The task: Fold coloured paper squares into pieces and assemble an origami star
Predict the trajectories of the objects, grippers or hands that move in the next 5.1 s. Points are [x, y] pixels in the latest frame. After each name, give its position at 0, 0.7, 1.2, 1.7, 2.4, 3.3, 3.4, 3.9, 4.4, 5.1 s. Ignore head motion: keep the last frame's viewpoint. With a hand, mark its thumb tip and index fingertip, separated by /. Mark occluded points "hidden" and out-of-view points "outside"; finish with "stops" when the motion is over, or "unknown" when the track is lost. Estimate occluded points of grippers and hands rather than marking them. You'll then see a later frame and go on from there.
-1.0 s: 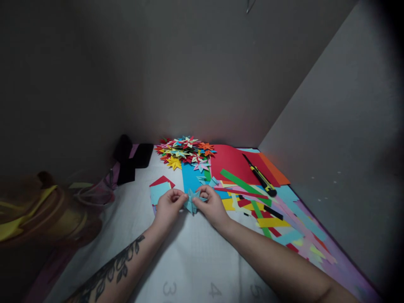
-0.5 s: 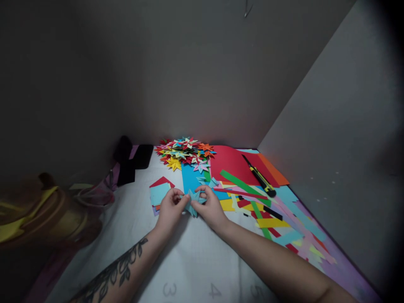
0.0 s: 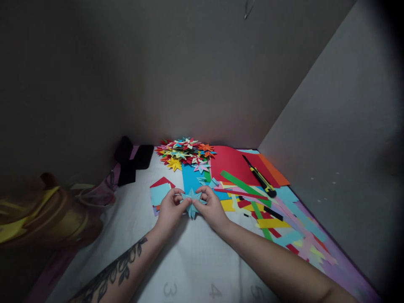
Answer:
left hand: [191, 198]/[183, 194] [190, 196]/[184, 194] [185, 191]/[178, 191] [186, 194]/[180, 192] [187, 194]/[181, 191] [186, 198]/[188, 197] [186, 200]/[188, 198] [187, 201]/[188, 200] [185, 198]/[184, 201] [188, 197]/[188, 197]

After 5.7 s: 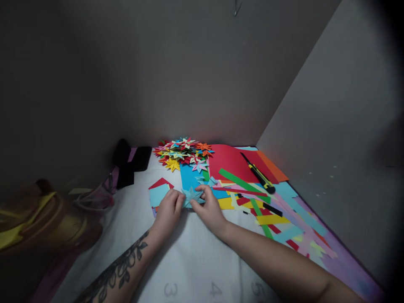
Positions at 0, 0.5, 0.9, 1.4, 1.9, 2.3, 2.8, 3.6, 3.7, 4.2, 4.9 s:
light blue origami star: [191, 197] [192, 198] [191, 198] [190, 198] [189, 198] [191, 197] [193, 196] [190, 253] [191, 252] [197, 242] [188, 210]
folded light blue paper piece: [200, 178] [200, 178] [200, 178] [200, 178] [200, 178] [200, 178] [200, 178] [207, 183] [207, 183] [189, 194] [182, 198]
left hand: [184, 195]/[184, 203] [187, 196]/[177, 202] [188, 198]/[178, 195] [186, 198]/[177, 195] [187, 198]/[179, 193] [187, 197]/[180, 194] [190, 201]/[184, 194] [202, 178]/[203, 175] [201, 181]/[202, 177] [188, 191]/[187, 190] [183, 199]/[183, 194]
right hand: [193, 201]/[196, 191] [192, 200]/[197, 191] [191, 202]/[194, 192] [194, 196]/[197, 190] [191, 199]/[193, 191] [193, 196]/[195, 188] [193, 196]/[198, 189] [198, 264]/[184, 235] [198, 266]/[184, 236] [202, 248]/[189, 226] [190, 208]/[191, 200]

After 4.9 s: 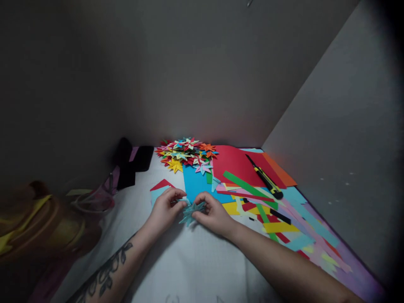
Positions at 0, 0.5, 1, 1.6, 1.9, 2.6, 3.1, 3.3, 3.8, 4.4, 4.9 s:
light blue origami star: [191, 215] [208, 190] [203, 194] [201, 197] [201, 198] [199, 199] [197, 202] stops
left hand: [187, 203]/[186, 197] [184, 197]/[179, 194] [191, 204]/[187, 201] [190, 201]/[185, 200] [189, 201]/[184, 200] [191, 201]/[185, 200] [191, 201]/[186, 201] [191, 201]/[185, 201] [190, 203]/[187, 203] [189, 201]/[184, 200] [188, 199]/[184, 200]
right hand: [194, 213]/[195, 205] [207, 191]/[213, 183] [204, 192]/[209, 186] [200, 197]/[206, 189] [200, 199]/[205, 191] [201, 199]/[205, 192] [196, 203]/[202, 195] [195, 204]/[200, 197] [195, 204]/[200, 195] [197, 201]/[201, 195] [196, 204]/[200, 195]

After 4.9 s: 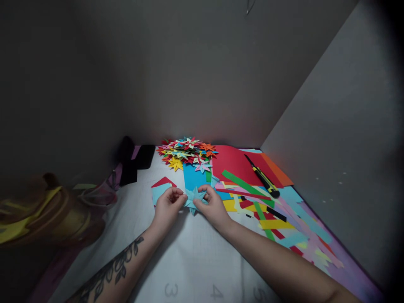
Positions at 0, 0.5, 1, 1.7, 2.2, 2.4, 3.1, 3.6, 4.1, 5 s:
left hand: [187, 195]/[183, 196] [188, 197]/[182, 192] [189, 199]/[184, 193] [188, 200]/[185, 195] [187, 202]/[189, 200] [187, 202]/[189, 200] [186, 202]/[188, 203] [185, 199]/[186, 200] [189, 199]/[188, 199] [188, 197]/[184, 203]

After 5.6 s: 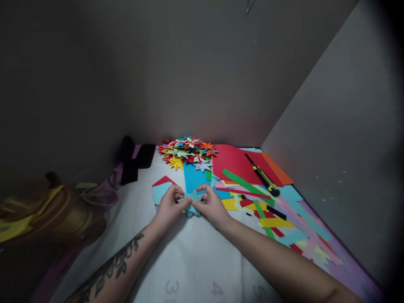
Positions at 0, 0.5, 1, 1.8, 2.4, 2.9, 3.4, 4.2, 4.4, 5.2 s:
light blue origami star: [192, 203] [193, 201] [190, 215] [191, 243] [203, 187] [200, 193] [200, 196] [195, 200] stops
folded light blue paper piece: [215, 181] [215, 181] [215, 181] [217, 177] [192, 195] [192, 198] [192, 199] hidden hidden hidden
left hand: [191, 199]/[182, 196] [192, 199]/[185, 192] [189, 180]/[186, 178] [219, 179]/[218, 169] [187, 191]/[182, 191] [188, 196]/[185, 197] [189, 196]/[185, 195] [190, 196]/[185, 195] [191, 197]/[185, 192] [190, 197]/[186, 191]
right hand: [192, 201]/[198, 192] [194, 200]/[199, 190] [192, 216]/[192, 201] [193, 245]/[184, 229] [204, 188]/[210, 179] [202, 193]/[206, 183] [199, 196]/[202, 186] [194, 199]/[198, 191] [195, 199]/[199, 189] [194, 200]/[199, 187]

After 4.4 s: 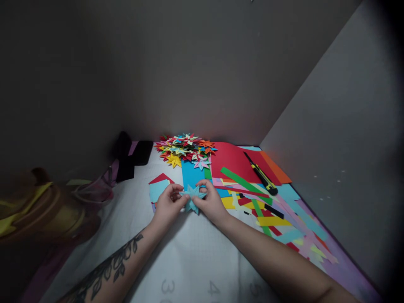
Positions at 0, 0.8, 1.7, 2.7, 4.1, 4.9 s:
light blue origami star: [192, 198] [192, 196] [194, 195] [195, 196] [189, 202] [187, 205]
left hand: [189, 195]/[183, 190] [188, 196]/[183, 189] [182, 197]/[185, 199] [188, 197]/[188, 198] [190, 200]/[183, 192] [189, 202]/[184, 193]
right hand: [193, 197]/[197, 187] [192, 198]/[197, 185] [196, 197]/[198, 186] [196, 198]/[198, 187] [191, 204]/[193, 190] [188, 207]/[188, 194]

